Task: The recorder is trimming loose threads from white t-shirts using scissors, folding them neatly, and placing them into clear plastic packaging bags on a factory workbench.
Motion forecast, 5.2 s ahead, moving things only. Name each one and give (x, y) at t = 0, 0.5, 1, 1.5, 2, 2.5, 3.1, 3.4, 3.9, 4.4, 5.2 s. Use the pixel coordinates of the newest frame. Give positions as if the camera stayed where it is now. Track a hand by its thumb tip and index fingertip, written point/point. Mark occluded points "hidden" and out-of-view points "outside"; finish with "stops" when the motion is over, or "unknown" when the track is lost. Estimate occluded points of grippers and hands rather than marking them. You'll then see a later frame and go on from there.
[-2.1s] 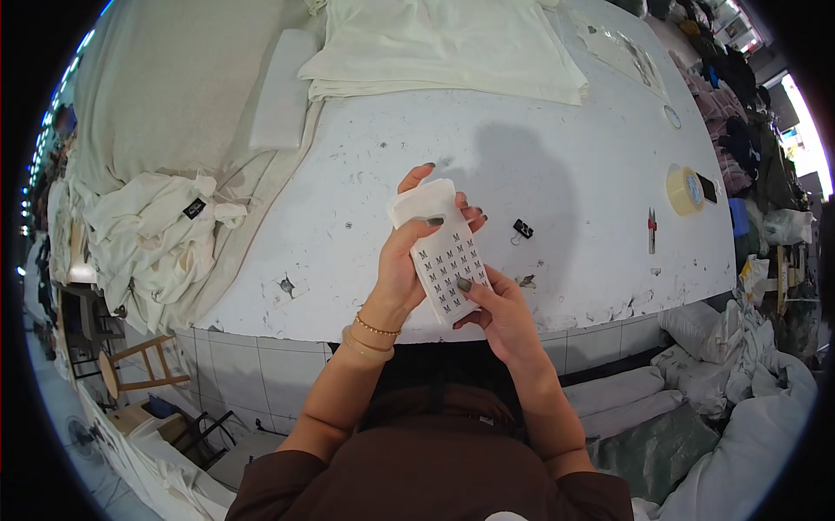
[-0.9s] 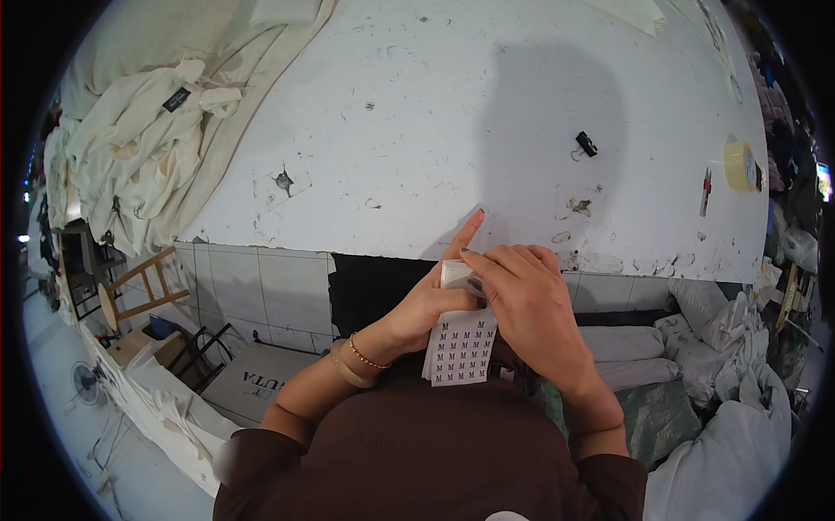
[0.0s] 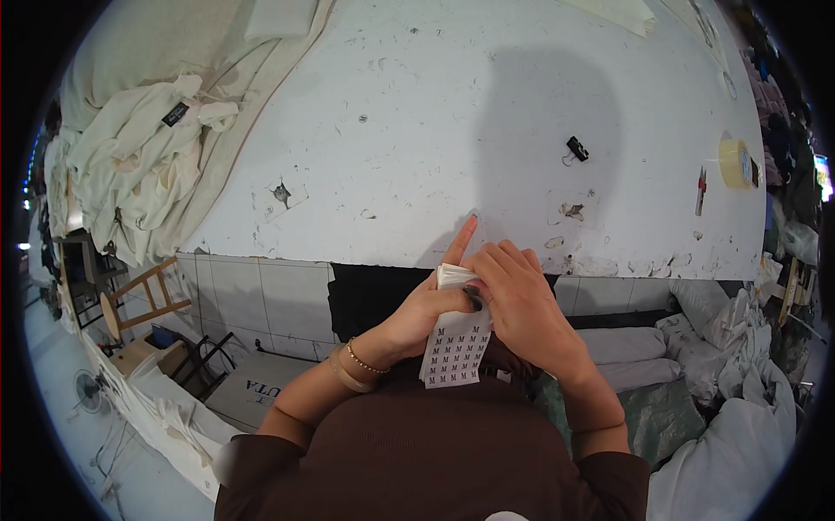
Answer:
stack of M size sticker sheets: (457, 328) (464, 321) (467, 318) (472, 315) (472, 324) (466, 324) (471, 339) (495, 283) (680, 165) (707, 166) (702, 153)
black binder clip: (577, 150) (577, 150) (574, 151) (555, 197) (535, 216) (495, 277) (498, 314) (509, 227) (694, 141) (713, 142) hidden
left hand: (471, 303)/(463, 227) (477, 304)/(492, 310) (477, 300)/(500, 282) (481, 304)/(507, 284) (481, 321)/(505, 308) (483, 320)/(500, 320) (481, 358)/(516, 327) (494, 286)/(508, 237) (524, 276)/(544, 246) (165, 147)/(152, 136) outside
right hand: (486, 287)/(474, 274) (488, 283)/(473, 247) (563, 158)/(570, 137) (578, 178)/(554, 178) (556, 223)/(564, 175) (528, 303)/(523, 291) (528, 343)/(514, 317) (512, 287)/(501, 252) (689, 150)/(683, 149) (669, 164)/(676, 154) (632, 105)/(633, 100)

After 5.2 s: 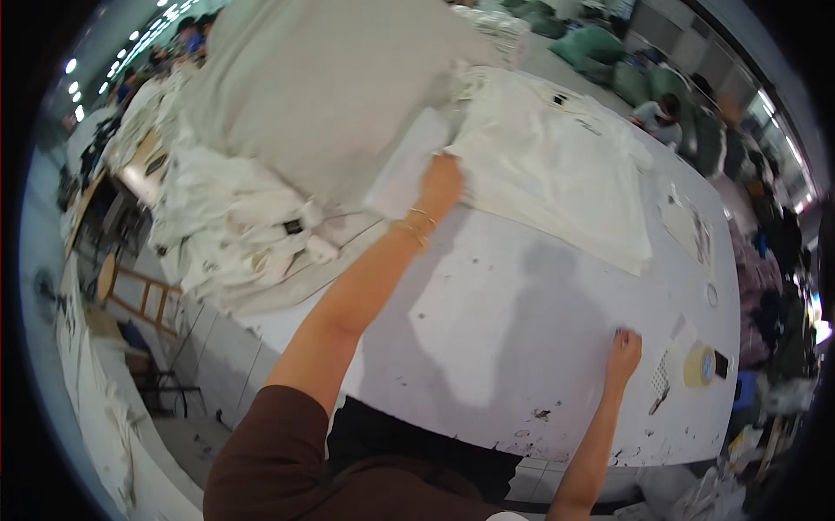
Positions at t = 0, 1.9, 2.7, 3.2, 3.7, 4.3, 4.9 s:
white Mon studio t-shirt: (555, 159) (517, 510) (474, 365) (487, 356) (484, 355) (486, 355) (477, 359)
left hand: (455, 177)/(454, 165) (141, 285)/(157, 245) (415, 262)/(415, 240) (510, 283)/(524, 247) (505, 294)/(515, 263) (510, 294)/(514, 279) (433, 251)/(427, 243)
right hand: (617, 332)/(619, 328) (709, 509)/(742, 482) (580, 353)/(592, 329) (563, 295)/(567, 272) (537, 299)/(537, 288) (537, 291)/(540, 285) (589, 296)/(592, 288)

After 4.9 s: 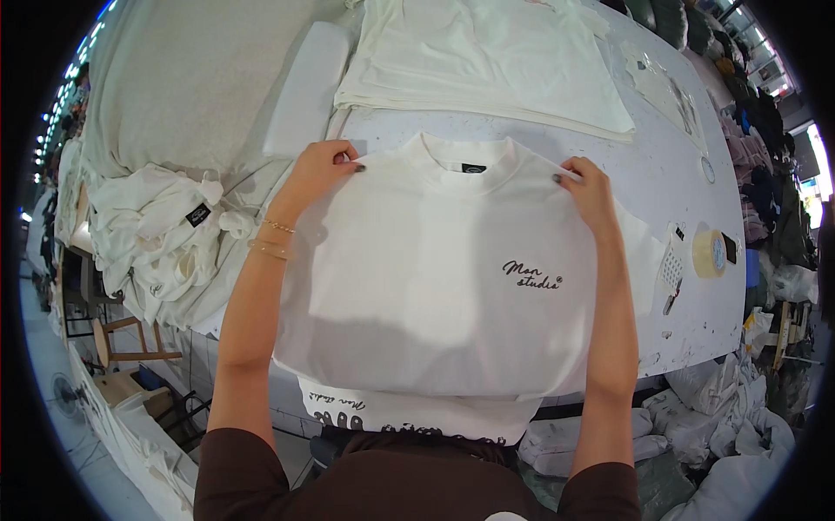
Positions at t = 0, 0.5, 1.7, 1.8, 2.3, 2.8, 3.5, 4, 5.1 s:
white Mon studio t-shirt: (441, 287) (426, 328) (463, 333) (463, 333) (463, 333) (463, 333) (463, 333) (463, 336) (452, 334)
red thread snips: (672, 297) (672, 297) (670, 291) (675, 290) (692, 318) (547, 308) (563, 297) (559, 303) (532, 311)
left hand: (357, 175)/(348, 168) (317, 265)/(324, 253) (466, 339)/(484, 313) (472, 335)/(487, 305) (480, 337)/(505, 312) (481, 338)/(500, 311) (499, 313)/(516, 290) (487, 294)/(501, 287) (498, 298)/(505, 291)
right hand: (560, 180)/(562, 169) (594, 289)/(580, 268) (667, 284)/(668, 294) (670, 288)/(671, 296) (687, 326)/(690, 315) (541, 309)/(543, 310) (559, 292)/(552, 296) (560, 299)/(557, 292) (532, 309)/(539, 301)

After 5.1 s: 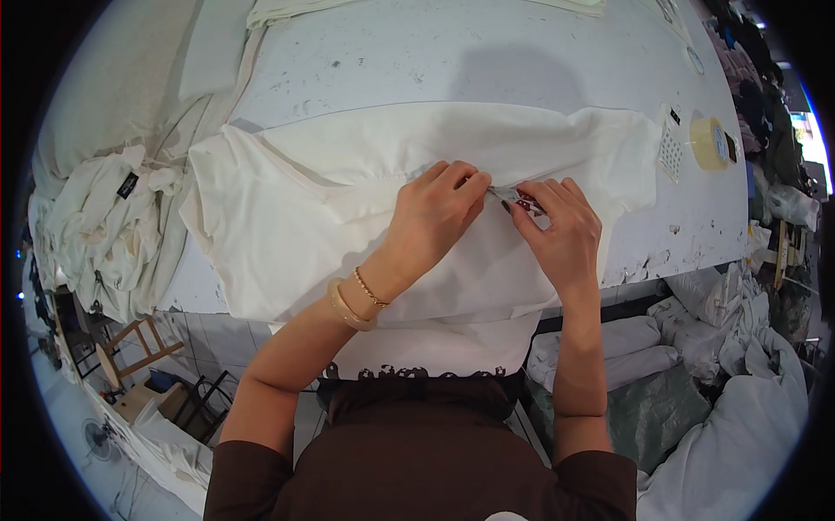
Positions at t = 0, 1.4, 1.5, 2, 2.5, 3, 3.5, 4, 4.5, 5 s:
white Mon studio t-shirt: (424, 245) (374, 249) (373, 249) (370, 247) (367, 246) (370, 245) (376, 246) (402, 232) (411, 219) (412, 228)
red thread snips: (517, 199) (363, 182) (368, 168) (382, 166) (378, 181) (357, 190) (431, 154) (523, 112) (552, 94) (563, 93)
left hand: (474, 194)/(482, 184) (314, 211)/(326, 185) (313, 211)/(324, 185) (333, 206)/(335, 190) (328, 203)/(325, 191) (328, 202)/(325, 190) (334, 211)/(323, 192) (334, 127)/(329, 110) (302, 102)/(306, 96) (270, 113)/(275, 97)
right hand: (519, 204)/(526, 194) (372, 192)/(368, 170) (361, 184)/(364, 160) (375, 178)/(381, 156) (378, 191)/(380, 172) (366, 197)/(372, 191) (415, 183)/(434, 152) (520, 124)/(528, 114) (543, 108)/(530, 102) (548, 104)/(535, 101)

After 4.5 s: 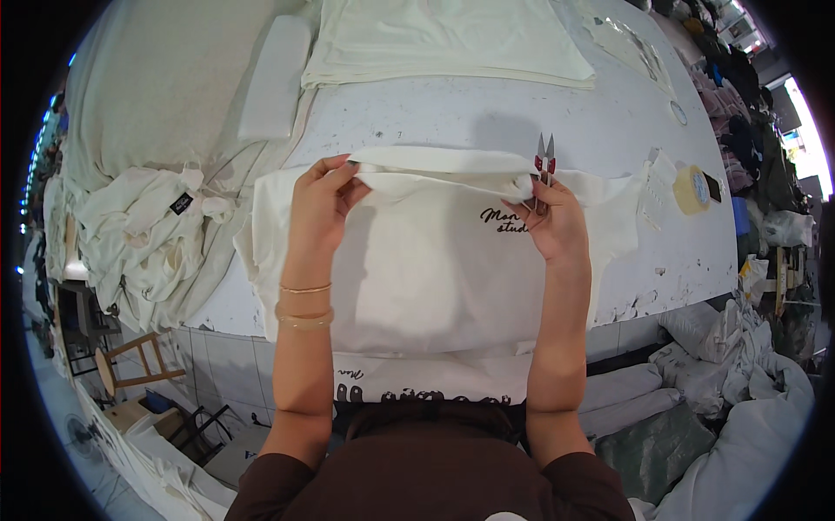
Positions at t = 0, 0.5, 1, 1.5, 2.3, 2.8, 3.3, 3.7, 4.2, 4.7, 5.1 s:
white Mon studio t-shirt: (433, 267) (436, 272) (432, 283) (431, 283) (420, 287) stops
red thread snips: (544, 164) (552, 164) (521, 174) (486, 229) (514, 212) (504, 216) (507, 219) (507, 218) (536, 174) (551, 231) (551, 236)
left hand: (347, 164)/(351, 159) (323, 170)/(327, 157) (471, 224)/(490, 201) (469, 227)/(472, 222) (464, 229)/(466, 229) (468, 230)/(471, 232) (470, 233)/(470, 236) (472, 238)/(469, 239) (471, 224)/(479, 225) (360, 196)/(372, 177) (391, 207)/(413, 190)
right hand: (537, 177)/(527, 172) (540, 174)/(530, 173) (513, 188)/(495, 189) (491, 220)/(485, 206) (515, 228)/(515, 197) (509, 231)/(510, 194) (511, 233)/(511, 201) (507, 234)/(509, 200) (520, 207)/(533, 176) (534, 239)/(530, 229) (534, 240)/(529, 231)

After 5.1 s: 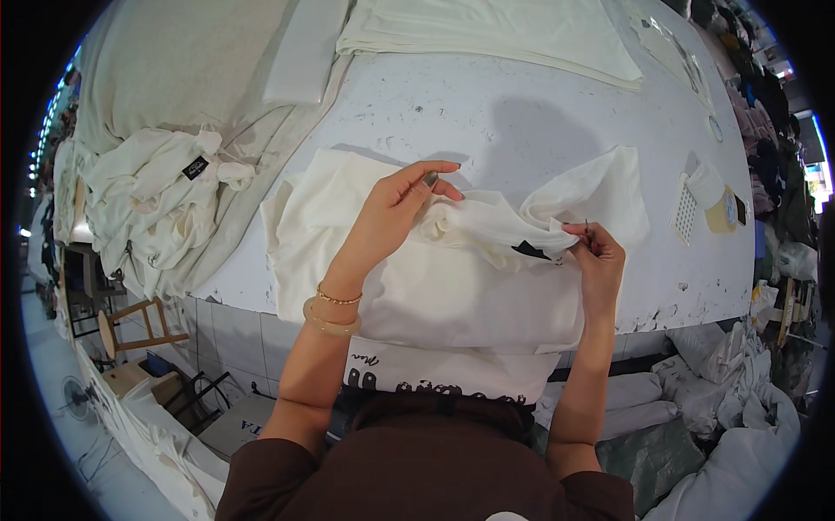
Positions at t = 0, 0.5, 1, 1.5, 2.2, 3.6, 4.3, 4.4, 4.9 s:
white Mon studio t-shirt: (454, 276) (453, 276) (454, 278) (459, 257) (439, 238) (418, 230) (439, 247) (454, 236) (475, 247)
red thread snips: (587, 237) (587, 235) (545, 234) (599, 145) (619, 149) (478, 180) (595, 202) (610, 221) (477, 244)
left hand: (429, 187)/(454, 172) (426, 202)/(448, 189) (399, 245)/(411, 234) (383, 120)/(367, 119) (261, 189)/(246, 177) (278, 226)/(257, 176) (439, 165)/(421, 81) (509, 238)/(533, 171) (416, 297)/(421, 266)
right hand: (569, 239)/(566, 229) (574, 266)/(555, 242) (545, 268)/(526, 257) (581, 158)/(601, 152) (613, 149)/(617, 138) (491, 181)/(472, 147) (569, 184)/(559, 166) (587, 202)/(579, 185) (471, 249)/(467, 235)

